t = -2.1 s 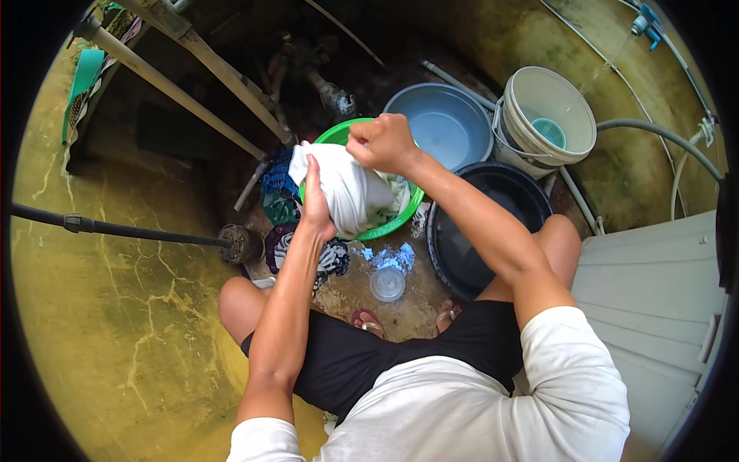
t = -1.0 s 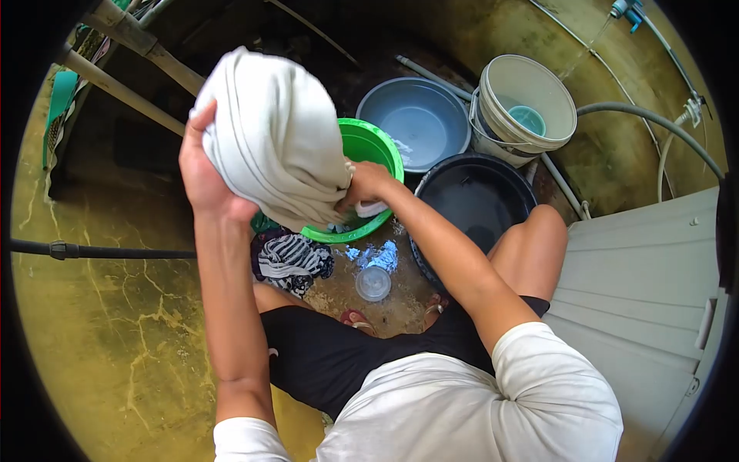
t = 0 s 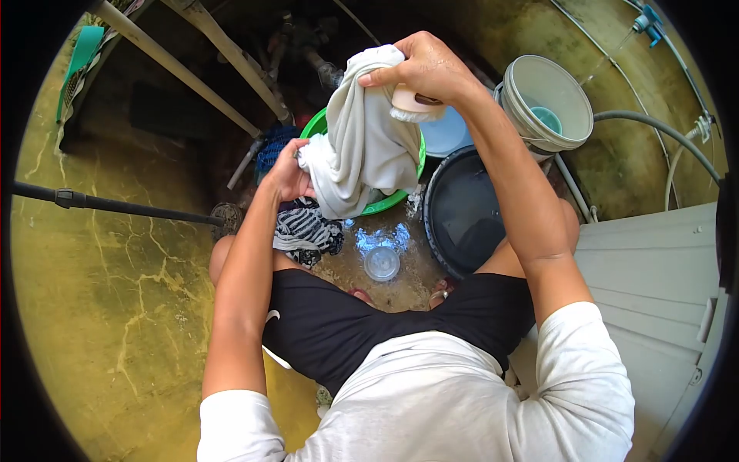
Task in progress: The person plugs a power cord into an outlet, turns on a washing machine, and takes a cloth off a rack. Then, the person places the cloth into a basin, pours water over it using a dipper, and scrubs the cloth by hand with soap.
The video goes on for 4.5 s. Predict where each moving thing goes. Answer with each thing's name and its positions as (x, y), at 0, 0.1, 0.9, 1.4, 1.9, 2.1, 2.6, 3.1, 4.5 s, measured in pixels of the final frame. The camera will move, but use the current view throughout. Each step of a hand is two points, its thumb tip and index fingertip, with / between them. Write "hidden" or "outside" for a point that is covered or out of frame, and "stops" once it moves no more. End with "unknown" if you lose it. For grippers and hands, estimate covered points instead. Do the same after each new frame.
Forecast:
white cloth: (360, 139) (368, 134) (355, 163) (363, 165) (364, 167) (363, 169) (362, 168) (357, 166) (369, 169)
small scrub brush with white bristles: (416, 106) (410, 105) (394, 169) (394, 216) (393, 249) (393, 259) (383, 236) hidden (400, 137)
left hand: (307, 133)/(335, 159) (309, 126)/(339, 146) (332, 164)/(323, 154) (335, 176)/(332, 162) (341, 176)/(337, 165) (338, 175)/(336, 165) (338, 180)/(334, 166) (331, 179)/(330, 173) (348, 149)/(353, 150)
right hand: (371, 84)/(384, 77) (370, 81)/(385, 75) (385, 154)/(394, 158) (374, 273)/(375, 272) (378, 257)/(382, 260) (393, 244)/(393, 252) (395, 215)/(389, 218) (364, 176)/(363, 172) (400, 138)/(406, 139)

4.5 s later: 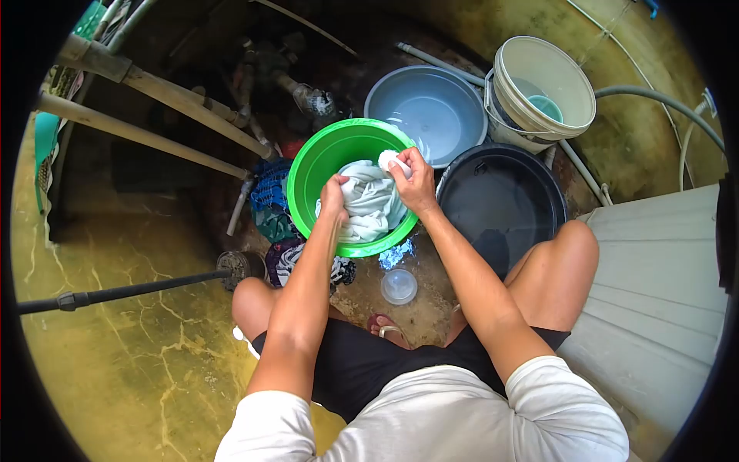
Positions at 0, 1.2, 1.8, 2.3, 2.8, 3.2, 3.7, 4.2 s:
white cloth: (367, 201) (357, 245) (351, 220) (345, 215) (350, 210) (353, 217) (346, 214) (330, 181)
small scrub brush with white bristles: (394, 163) hidden hidden hidden (383, 184) (375, 180) (367, 174) hidden
left hand: (340, 180)/(346, 179) (293, 217)/(312, 235) (301, 217)/(314, 202) (307, 208)/(318, 193) (381, 230)/(375, 253) (400, 242)/(391, 261) (389, 235)/(384, 240) (368, 229)/(349, 232)
right hand: (393, 165)/(401, 164) (328, 203)/(343, 209) (352, 194)/(360, 202) (337, 203)/(349, 207) (362, 176)/(373, 177) (344, 178)/(351, 174) (346, 177)/(351, 171) (300, 123)/(310, 107)

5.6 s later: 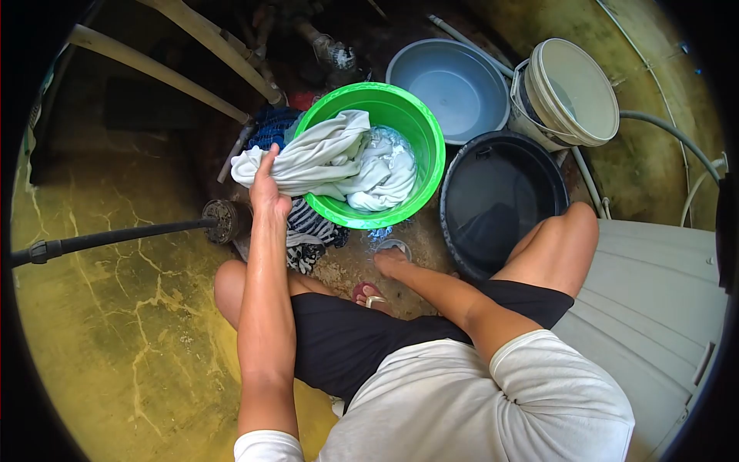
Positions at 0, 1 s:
right hand: (381, 270)/(385, 267) (400, 240)/(400, 246)

